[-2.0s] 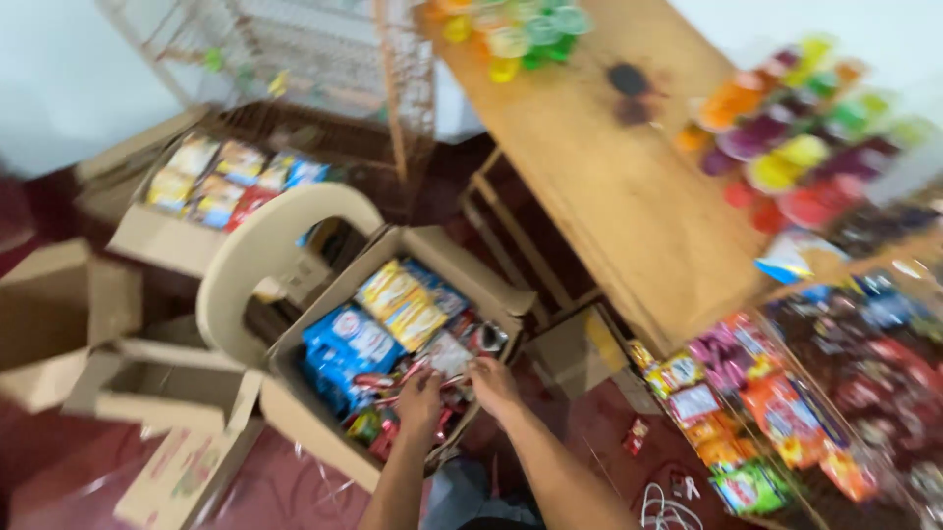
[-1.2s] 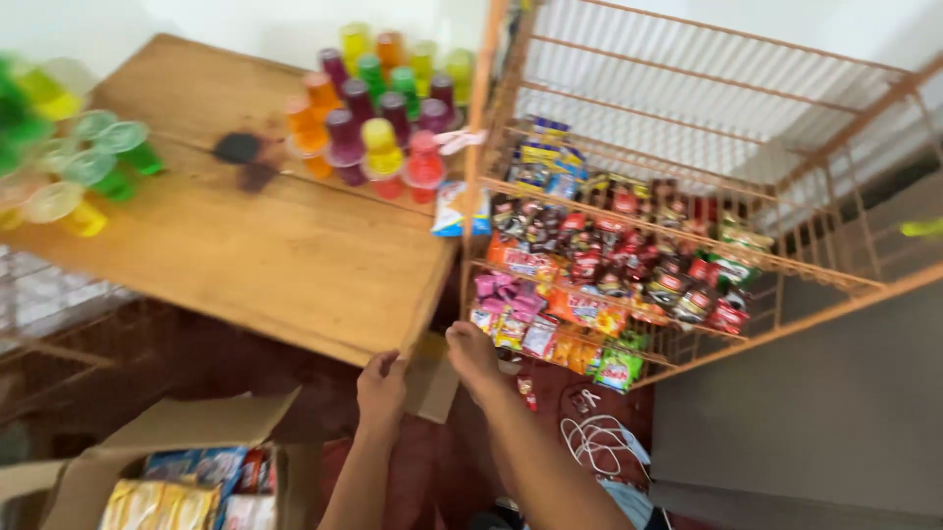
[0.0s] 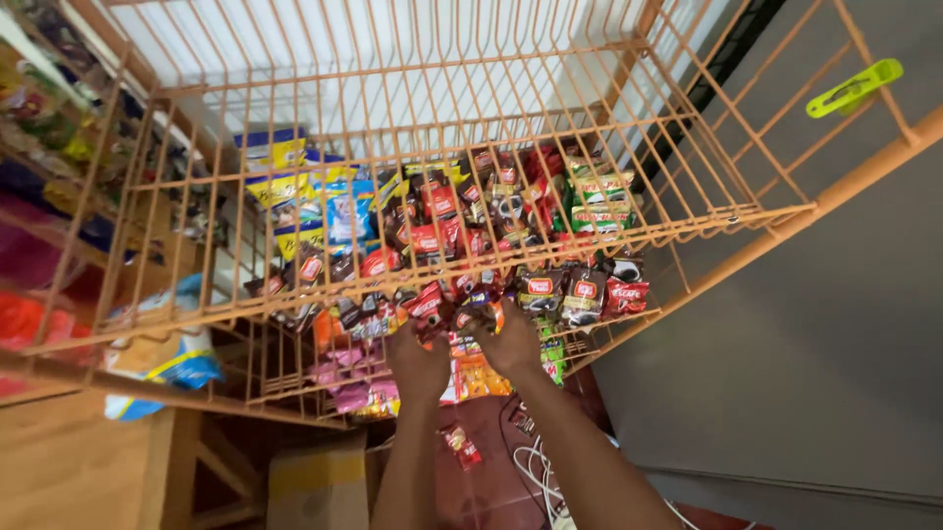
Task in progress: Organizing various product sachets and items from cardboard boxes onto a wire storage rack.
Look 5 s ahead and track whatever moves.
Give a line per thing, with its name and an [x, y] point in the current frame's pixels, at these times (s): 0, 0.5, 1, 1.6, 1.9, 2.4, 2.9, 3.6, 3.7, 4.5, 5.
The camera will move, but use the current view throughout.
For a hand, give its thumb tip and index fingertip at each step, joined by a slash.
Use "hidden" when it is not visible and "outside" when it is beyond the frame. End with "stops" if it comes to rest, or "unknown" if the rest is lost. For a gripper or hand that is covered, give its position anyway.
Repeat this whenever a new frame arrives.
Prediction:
red Nescafe sachet: [426, 302] [435, 302] [449, 298] [417, 328] [407, 369] [303, 488] outside hidden hidden outside outside
dark brown coffee sachet: [477, 314] [475, 305] [486, 301] [494, 314] [482, 352] [414, 403] outside outside outside outside outside
left hand: [444, 333]/[423, 320] [443, 318]/[413, 302] [454, 310]/[422, 305] [416, 345]/[392, 321] [406, 377]/[375, 356] [313, 476]/[252, 462] outside unknown
right hand: [471, 325]/[504, 297] [482, 309]/[501, 289] [492, 306]/[508, 293] [500, 318]/[514, 303] [493, 353]/[506, 331] [426, 396]/[447, 356] outside/[134, 506] outside outside outside outside

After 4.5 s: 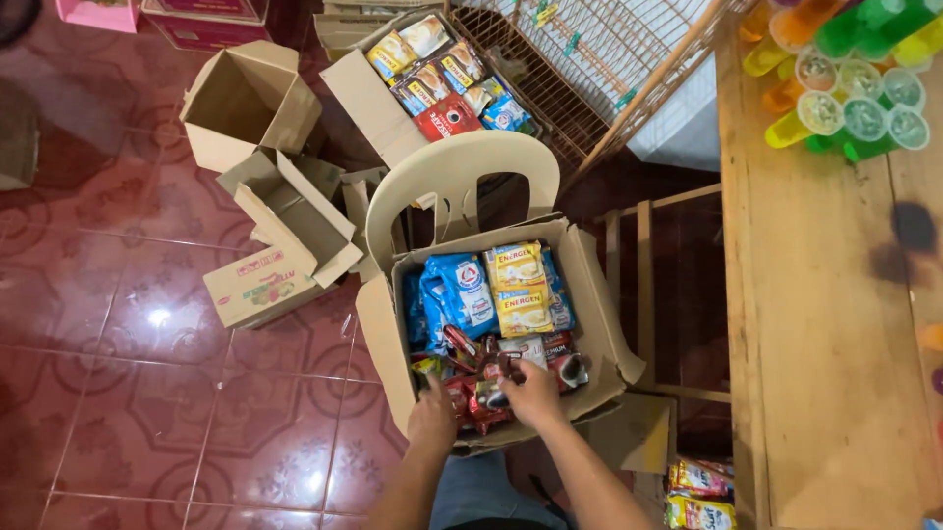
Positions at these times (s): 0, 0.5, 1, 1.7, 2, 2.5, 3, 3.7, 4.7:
dark brown coffee sachet: [495, 383] [483, 409] [493, 434] stops
left hand: [450, 404]/[431, 378] [451, 424]/[454, 392] [480, 374]/[472, 368] [658, 354]/[646, 337] [823, 447]/[804, 419] outside outside outside outside
right hand: [500, 378]/[508, 365] [487, 410]/[493, 401] [523, 371]/[533, 372] [733, 393]/[729, 388] [872, 501]/[860, 494] outside outside outside outside

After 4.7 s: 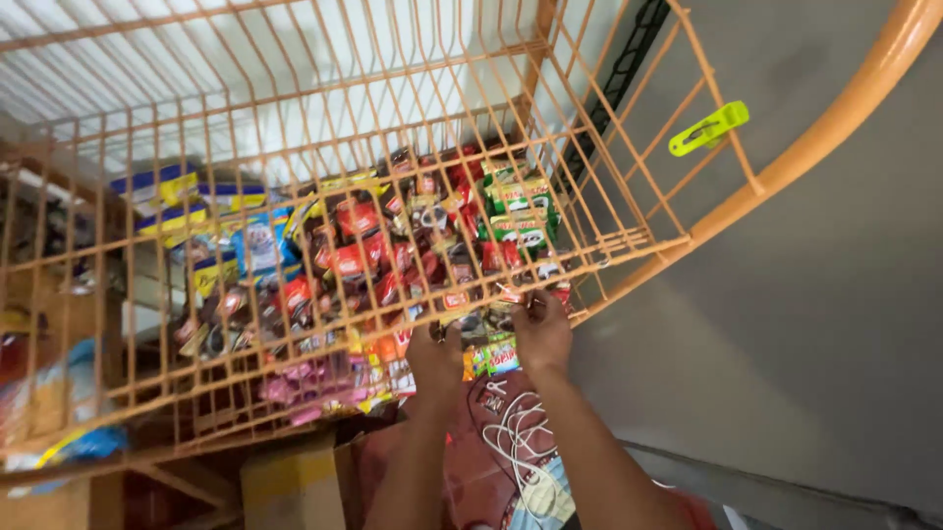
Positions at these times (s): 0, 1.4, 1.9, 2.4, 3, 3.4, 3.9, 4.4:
brown Great Taste coffee sachet: [451, 306] outside outside outside outside outside outside outside
brown Great Taste coffee sachet: [505, 306] [236, 476] outside outside outside outside outside outside
left hand: [454, 324]/[440, 314] outside outside outside outside outside outside outside
right hand: [517, 308]/[534, 298] [245, 493]/[248, 447] outside outside outside outside outside outside

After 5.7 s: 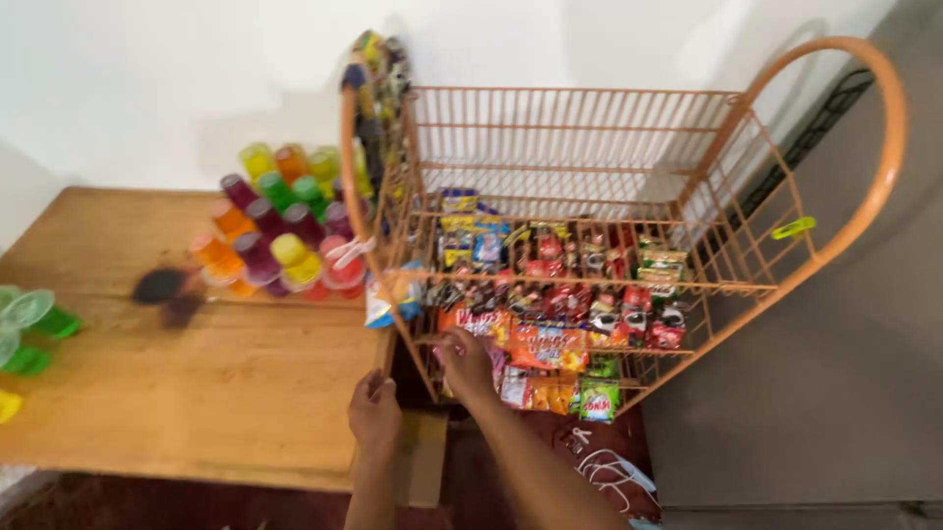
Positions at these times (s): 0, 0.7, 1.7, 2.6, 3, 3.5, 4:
red coffee sachet: [635, 306] [635, 306] [645, 312] [632, 320] [569, 328] [476, 351] [364, 393]
red Nescafe sachet: [666, 334] [666, 334] [669, 332] [674, 336] [627, 338] [534, 328] [432, 350]
left hand: [388, 384]/[377, 373] [607, 325]/[598, 314] [635, 317]/[630, 311] [623, 331]/[614, 320] [564, 341]/[553, 330] [474, 371]/[458, 360] [363, 411]/[349, 403]
right hand: [443, 345]/[447, 332] [651, 333]/[653, 327] [667, 336]/[677, 330] [672, 344]/[684, 339] [625, 345]/[638, 335] [534, 338]/[539, 326] [432, 358]/[438, 339]

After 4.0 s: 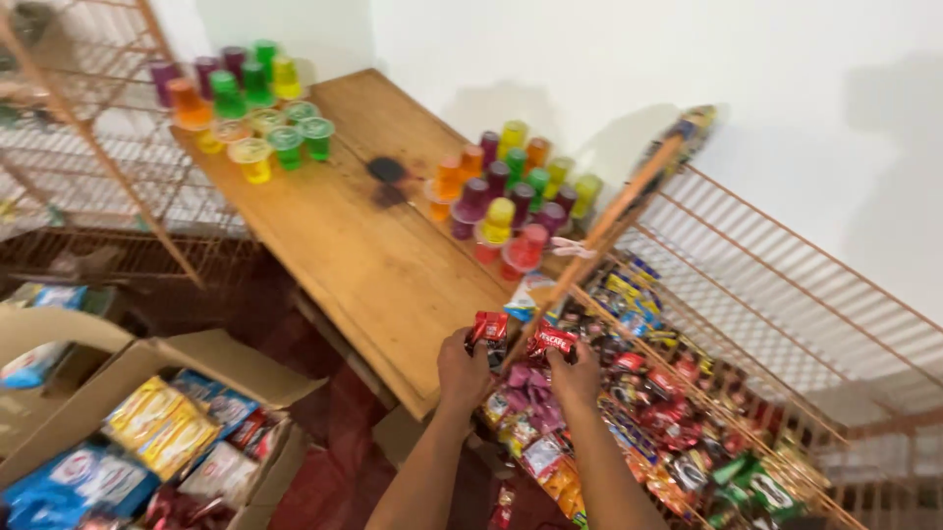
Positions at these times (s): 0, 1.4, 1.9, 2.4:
red coffee sachet: [491, 330] [12, 516] outside [15, 513]
red Nescafe sachet: [553, 343] [159, 424] [106, 470] [105, 484]
left hand: [481, 341]/[473, 328] outside outside [52, 522]/[40, 518]
right hand: [551, 348]/[563, 338] [156, 428]/[159, 416] [100, 472]/[114, 456] [110, 481]/[126, 455]

